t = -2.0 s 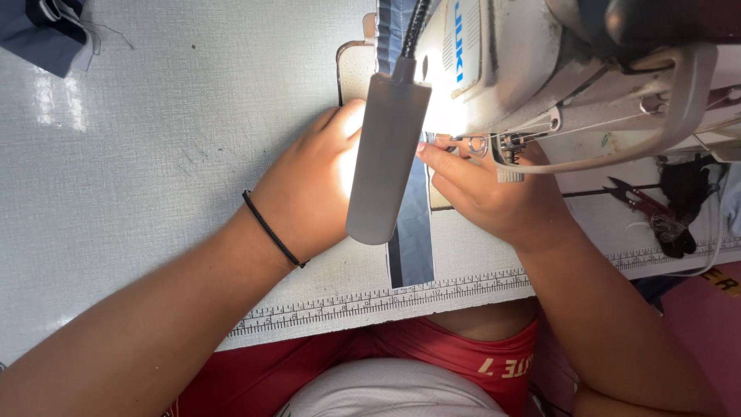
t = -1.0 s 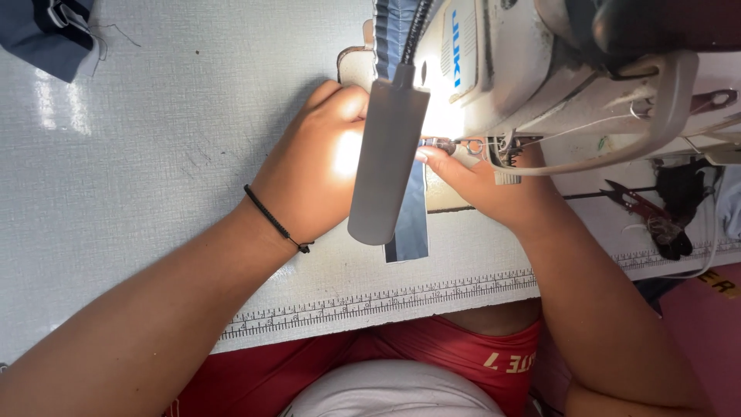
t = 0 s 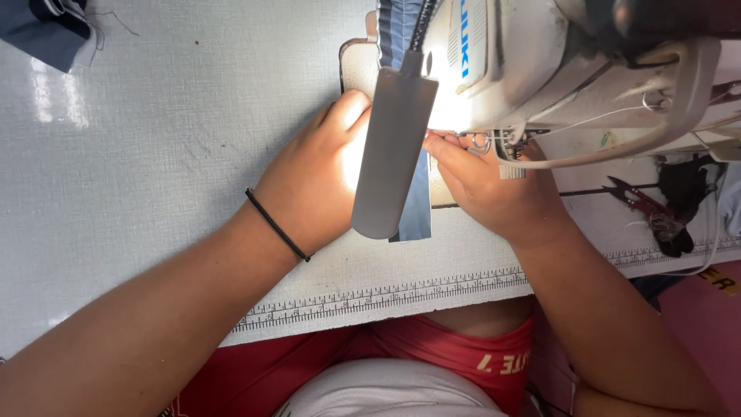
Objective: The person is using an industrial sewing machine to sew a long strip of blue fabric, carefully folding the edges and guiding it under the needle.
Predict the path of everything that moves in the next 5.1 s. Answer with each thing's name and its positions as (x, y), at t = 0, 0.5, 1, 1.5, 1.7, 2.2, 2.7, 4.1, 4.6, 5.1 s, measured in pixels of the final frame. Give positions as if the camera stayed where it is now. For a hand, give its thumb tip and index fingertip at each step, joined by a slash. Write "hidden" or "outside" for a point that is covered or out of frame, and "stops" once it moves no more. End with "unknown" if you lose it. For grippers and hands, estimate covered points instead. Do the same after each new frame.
pleated blue fabric strip: (419, 185) (422, 181) (418, 179) (421, 179) (421, 177) (396, 41) (397, 41) (394, 39) (390, 35) (393, 40)
left hand: (371, 162)/(379, 159) (380, 153)/(376, 155) (386, 149)/(370, 173) (380, 166)/(381, 165) (371, 160)/(379, 155) (391, 144)/(377, 171) (395, 149)/(409, 136) (375, 144)/(372, 163) (377, 153)/(367, 172) (393, 145)/(402, 150)
right hand: (459, 132)/(435, 156) (461, 150)/(445, 143) (450, 131)/(473, 151) (446, 137)/(422, 149) (456, 146)/(425, 141) (426, 145)/(440, 123) (433, 118)/(472, 152) (463, 138)/(426, 137) (467, 147)/(430, 134) (425, 149)/(419, 144)

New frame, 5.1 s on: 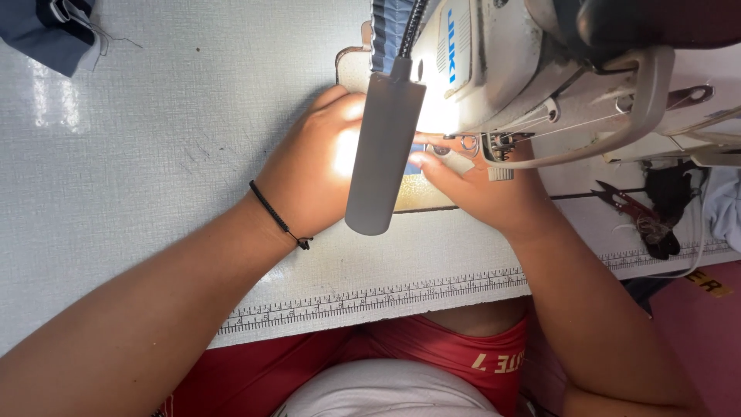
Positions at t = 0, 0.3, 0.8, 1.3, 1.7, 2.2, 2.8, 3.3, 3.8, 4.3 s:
blue fabric strip with dark edge: (49, 30) (49, 30) (49, 30) (49, 30) (49, 30) (49, 30) (49, 30) (4, 61) (458, 293) (417, 406)
left hand: (389, 147)/(397, 152) (380, 144)/(378, 156) (383, 159)/(412, 149) (379, 167)/(402, 143) (373, 157)/(390, 163) (381, 148)/(389, 144) (104, 11)/outside outside (397, 331)/(411, 319) (281, 311)/(318, 347)
right hand: (420, 151)/(413, 146) (421, 156)/(433, 153) (432, 146)/(421, 156) (444, 145)/(420, 150) (457, 151)/(418, 144) (462, 150)/(419, 142) (471, 142)/(447, 136) (476, 239)/(458, 231) (427, 303)/(418, 281) outside

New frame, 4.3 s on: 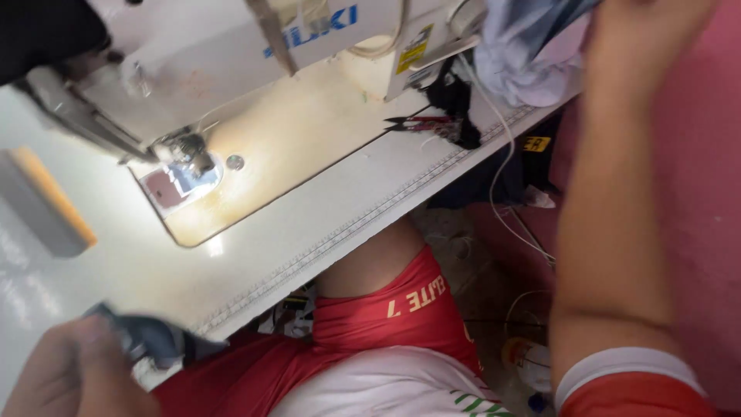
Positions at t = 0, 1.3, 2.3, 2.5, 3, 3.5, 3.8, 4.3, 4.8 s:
blue fabric strip with dark edge: (150, 336) (218, 341) (240, 265) (231, 242) (224, 228) (226, 230) (233, 236) (238, 236) (247, 237)
left hand: (92, 332)/(154, 348) (218, 355)/(208, 360) (217, 242)/(226, 247) (169, 179)/(169, 173) (166, 176)/(169, 178) (163, 174)/(158, 181) (172, 178)/(169, 184) (180, 201)/(183, 169) (162, 181)/(161, 168)
right hand: (563, 2)/outside (239, 346)/(249, 337) (249, 236)/(260, 217) (231, 172)/(229, 161) (223, 165)/(213, 112) (215, 162)/(206, 103) (218, 137)/(230, 155) (219, 152)/(205, 158) (243, 142)/(264, 154)

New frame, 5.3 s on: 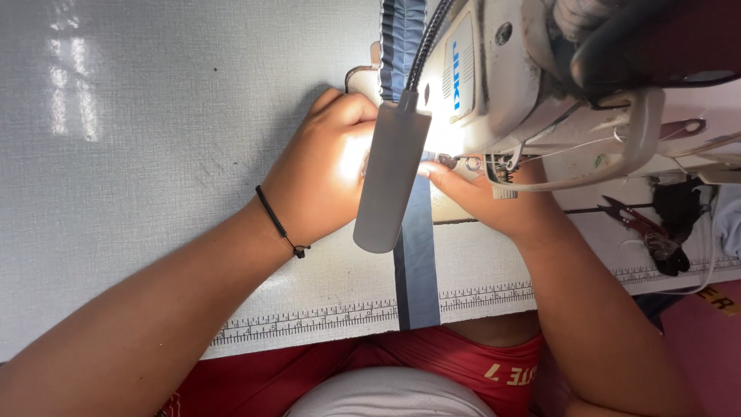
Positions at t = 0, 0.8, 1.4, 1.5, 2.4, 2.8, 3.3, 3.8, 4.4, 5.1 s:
left hand: (384, 153)/(384, 164) (383, 157)/(394, 159) (390, 173)/(404, 142) (391, 175)/(408, 138) (388, 150)/(381, 167) (386, 173)/(399, 141) (380, 177)/(404, 138) (382, 172)/(390, 163) (387, 167)/(394, 167) (379, 168)/(379, 170)
right hand: (418, 164)/(434, 117) (428, 137)/(457, 155) (443, 165)/(428, 161) (441, 168)/(426, 162) (420, 152)/(441, 111) (427, 145)/(444, 119) (446, 151)/(425, 154) (456, 156)/(443, 162) (445, 146)/(473, 171) (466, 161)/(426, 151)

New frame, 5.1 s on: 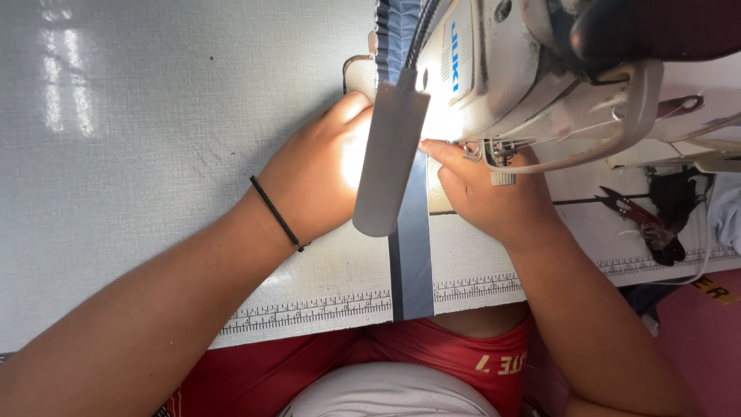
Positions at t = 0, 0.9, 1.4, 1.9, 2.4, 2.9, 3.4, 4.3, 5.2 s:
left hand: (376, 158)/(376, 159) (382, 160)/(384, 160) (374, 155)/(371, 161) (388, 149)/(380, 173) (379, 160)/(384, 160) (381, 170)/(397, 145) (379, 150)/(387, 144) (372, 158)/(370, 162) (387, 156)/(375, 168)
right hand: (464, 150)/(423, 141) (456, 142)/(434, 161) (453, 143)/(423, 144) (422, 157)/(429, 138) (454, 147)/(434, 163) (447, 147)/(420, 148) (459, 150)/(450, 165) (457, 144)/(421, 147) (422, 157)/(430, 125)

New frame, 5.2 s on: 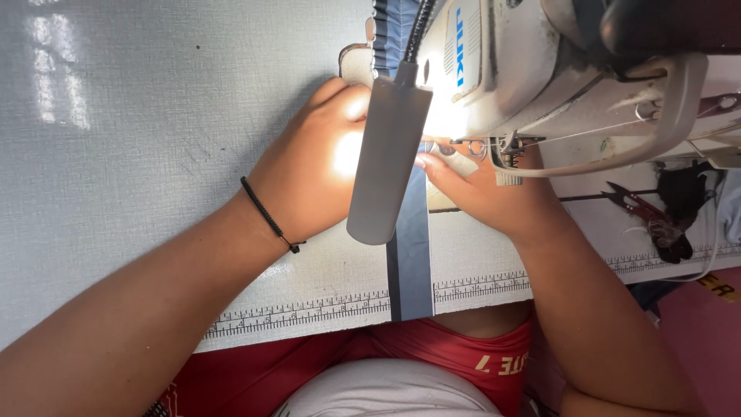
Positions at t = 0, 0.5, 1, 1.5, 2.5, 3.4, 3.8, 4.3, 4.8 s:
left hand: (387, 152)/(375, 164) (382, 145)/(367, 161) (379, 148)/(380, 161) (371, 151)/(370, 156) (373, 151)/(372, 163) (392, 151)/(376, 169) (385, 141)/(380, 162) (397, 145)/(396, 162) (385, 159)/(378, 171)
right hand: (425, 152)/(433, 118) (445, 143)/(458, 164) (464, 144)/(424, 145) (461, 150)/(426, 139) (456, 138)/(440, 158) (426, 159)/(432, 153) (462, 138)/(439, 158) (449, 143)/(441, 159) (460, 145)/(440, 160)

